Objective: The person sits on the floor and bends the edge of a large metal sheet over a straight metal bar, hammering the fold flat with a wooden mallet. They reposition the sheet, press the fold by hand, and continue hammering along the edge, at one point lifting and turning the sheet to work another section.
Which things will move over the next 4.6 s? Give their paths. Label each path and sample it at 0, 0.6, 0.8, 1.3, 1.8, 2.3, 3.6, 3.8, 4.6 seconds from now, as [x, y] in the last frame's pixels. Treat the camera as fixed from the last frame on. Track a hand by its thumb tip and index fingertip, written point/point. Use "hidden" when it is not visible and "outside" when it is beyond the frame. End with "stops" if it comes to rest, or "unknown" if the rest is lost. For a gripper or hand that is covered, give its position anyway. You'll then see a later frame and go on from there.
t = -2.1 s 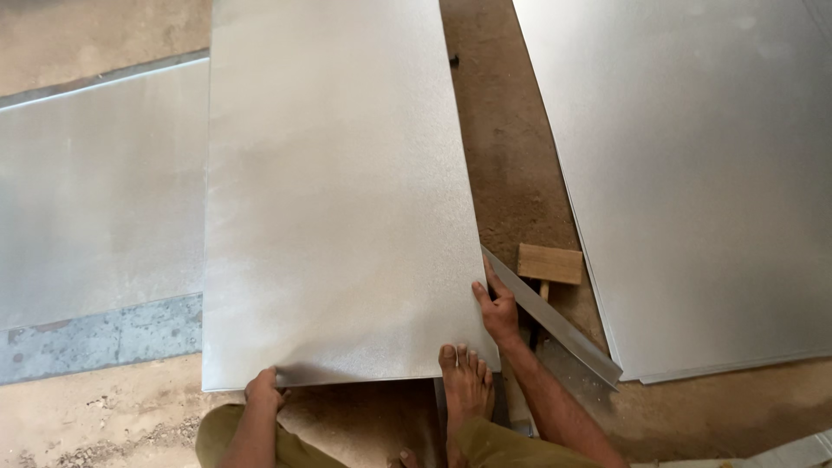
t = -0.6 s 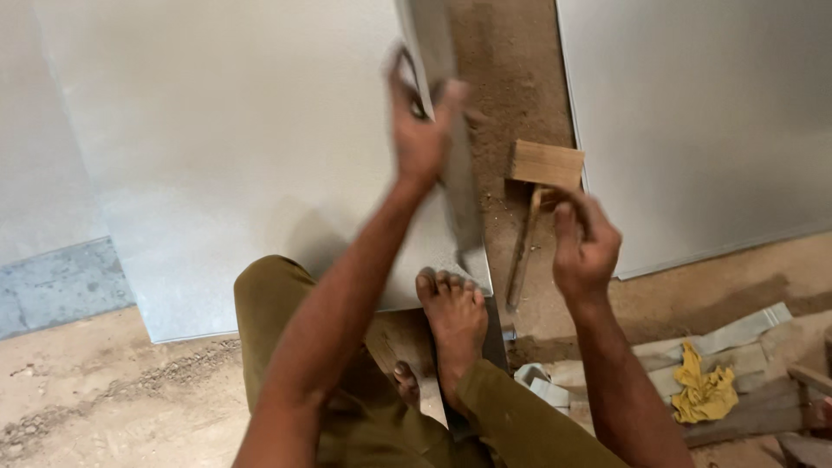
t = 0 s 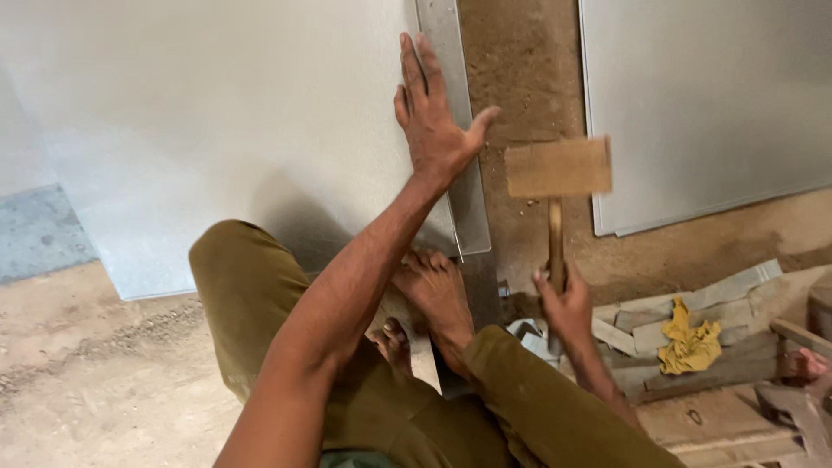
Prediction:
wooden mallet: [558, 182] [653, 248] [575, 246] [548, 251] [731, 353] [569, 55] outside [601, 38] [677, 190]
metal angle bar: [458, 124] [467, 140] [468, 138] [468, 140] [464, 141] [449, 110] [450, 112] [454, 112] [459, 136]
left hand: [496, 102]/[428, 26] [463, 131]/[488, 70] [463, 132]/[486, 74] [464, 133]/[483, 79] [463, 130]/[478, 75] [486, 54]/outside [479, 133]/[420, 45] [481, 132]/[422, 46] [448, 90]/[416, 53]
right hand: [534, 275]/[538, 274] [540, 328]/[544, 323] [528, 319]/[530, 310] [412, 277]/[406, 261] [403, 273]/[398, 257] [562, 157]/[551, 175] [549, 119]/[536, 153] [555, 146]/[539, 180] [563, 269]/[547, 287]

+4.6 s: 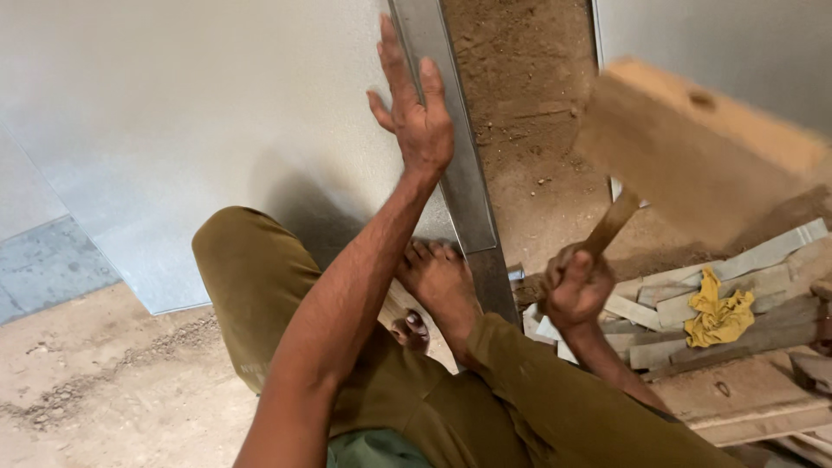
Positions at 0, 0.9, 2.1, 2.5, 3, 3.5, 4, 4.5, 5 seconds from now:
wooden mallet: [689, 159] [699, 264] [537, 134] [701, 165] [690, 124] outside outside outside outside
metal angle bar: [449, 117] [459, 131] [459, 119] [456, 110] [455, 112] [450, 94] [444, 82] [448, 81] [411, 68]
left hand: [429, 70]/[390, 33] [469, 86]/[434, 36] [433, 55]/[396, 18] [431, 58]/[398, 18] [431, 59]/[397, 21] [439, 65]/[396, 21] [483, 98]/[390, 18] [484, 85]/[394, 8] [426, 156]/[391, 97]
right hand: [566, 251]/[551, 267] [411, 265]/[405, 248] [547, 254]/[540, 272] [548, 206]/[536, 233] [565, 246]/[547, 267] [539, 144]/[530, 183] [514, 101]/[515, 140] [546, 48]/[535, 101] [523, 101]/[504, 144]

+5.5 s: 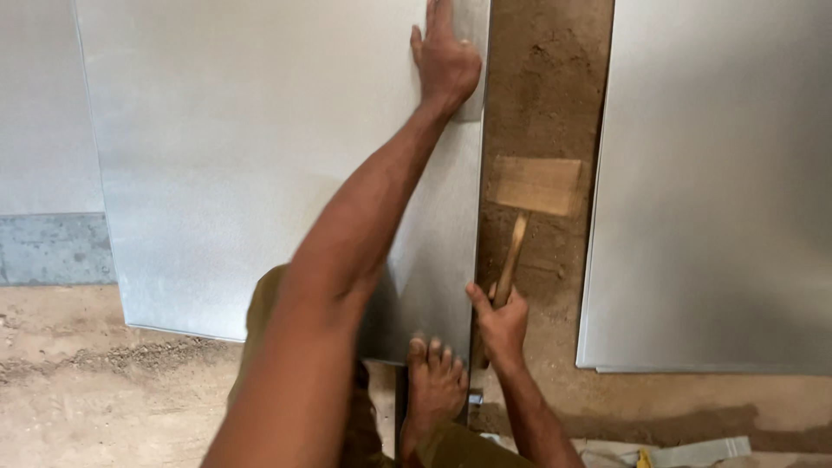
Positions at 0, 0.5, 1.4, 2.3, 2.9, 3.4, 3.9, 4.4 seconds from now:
wooden mallet: [533, 198] [602, 16] outside outside outside outside [625, 113] outside
metal angle bar: [468, 39] outside outside [484, 9] [484, 25] [482, 31] [481, 5] [476, 13]
left hand: [473, 32]/outside outside [503, 12]/outside outside outside outside outside [492, 81]/outside
right hand: [472, 287]/[488, 304] [579, 119]/[557, 137] outside outside/[578, 42] [591, 73]/[568, 115] [594, 120]/[564, 156] [579, 196]/[555, 224] [597, 56]/[564, 95]

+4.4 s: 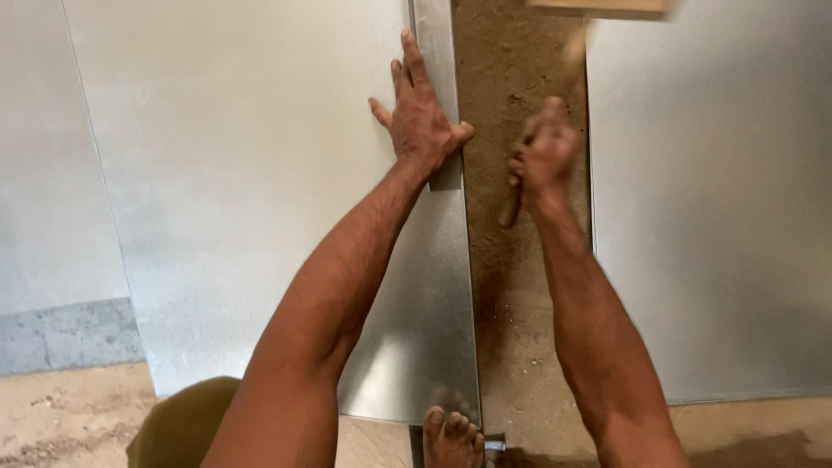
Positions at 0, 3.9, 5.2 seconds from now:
wooden mallet: [591, 16] [657, 141] outside
right hand: [557, 102]/[533, 140] [544, 251]/[529, 270] [533, 55]/[523, 103]

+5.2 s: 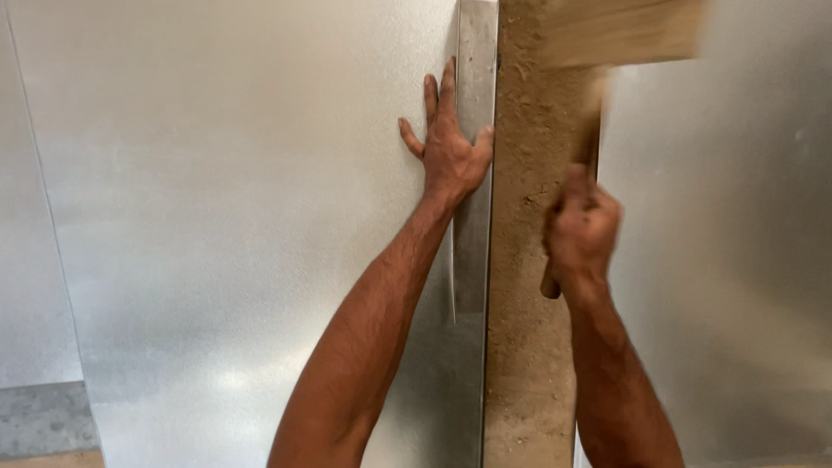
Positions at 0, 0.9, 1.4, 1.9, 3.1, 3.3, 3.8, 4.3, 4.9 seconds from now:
wooden mallet: [618, 39] [688, 59] [612, 338] [661, 267] outside outside outside outside outside
metal angle bar: [473, 156] [478, 155] [428, 173] outside outside outside outside outside outside
left hand: [489, 132]/[446, 66] [484, 80]/[451, 35] [394, 255]/[384, 192] outside outside outside outside outside outside
right hand: [566, 183]/[547, 220] [616, 167]/[578, 202] [599, 408]/[564, 411] [700, 332]/[696, 327] outside outside outside outside outside

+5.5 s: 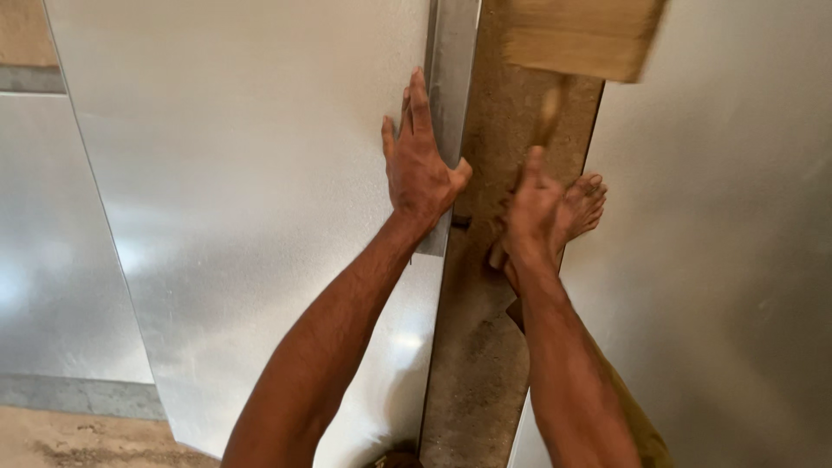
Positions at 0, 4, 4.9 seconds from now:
wooden mallet: [576, 45] [661, 235] outside
metal angle bar: [449, 120] [463, 117] [456, 87]
left hand: [463, 160]/[414, 77] [474, 0]/outside [465, 7]/outside
right hand: [554, 153]/[527, 191] [520, 253]/[512, 253] [556, 119]/[532, 169]

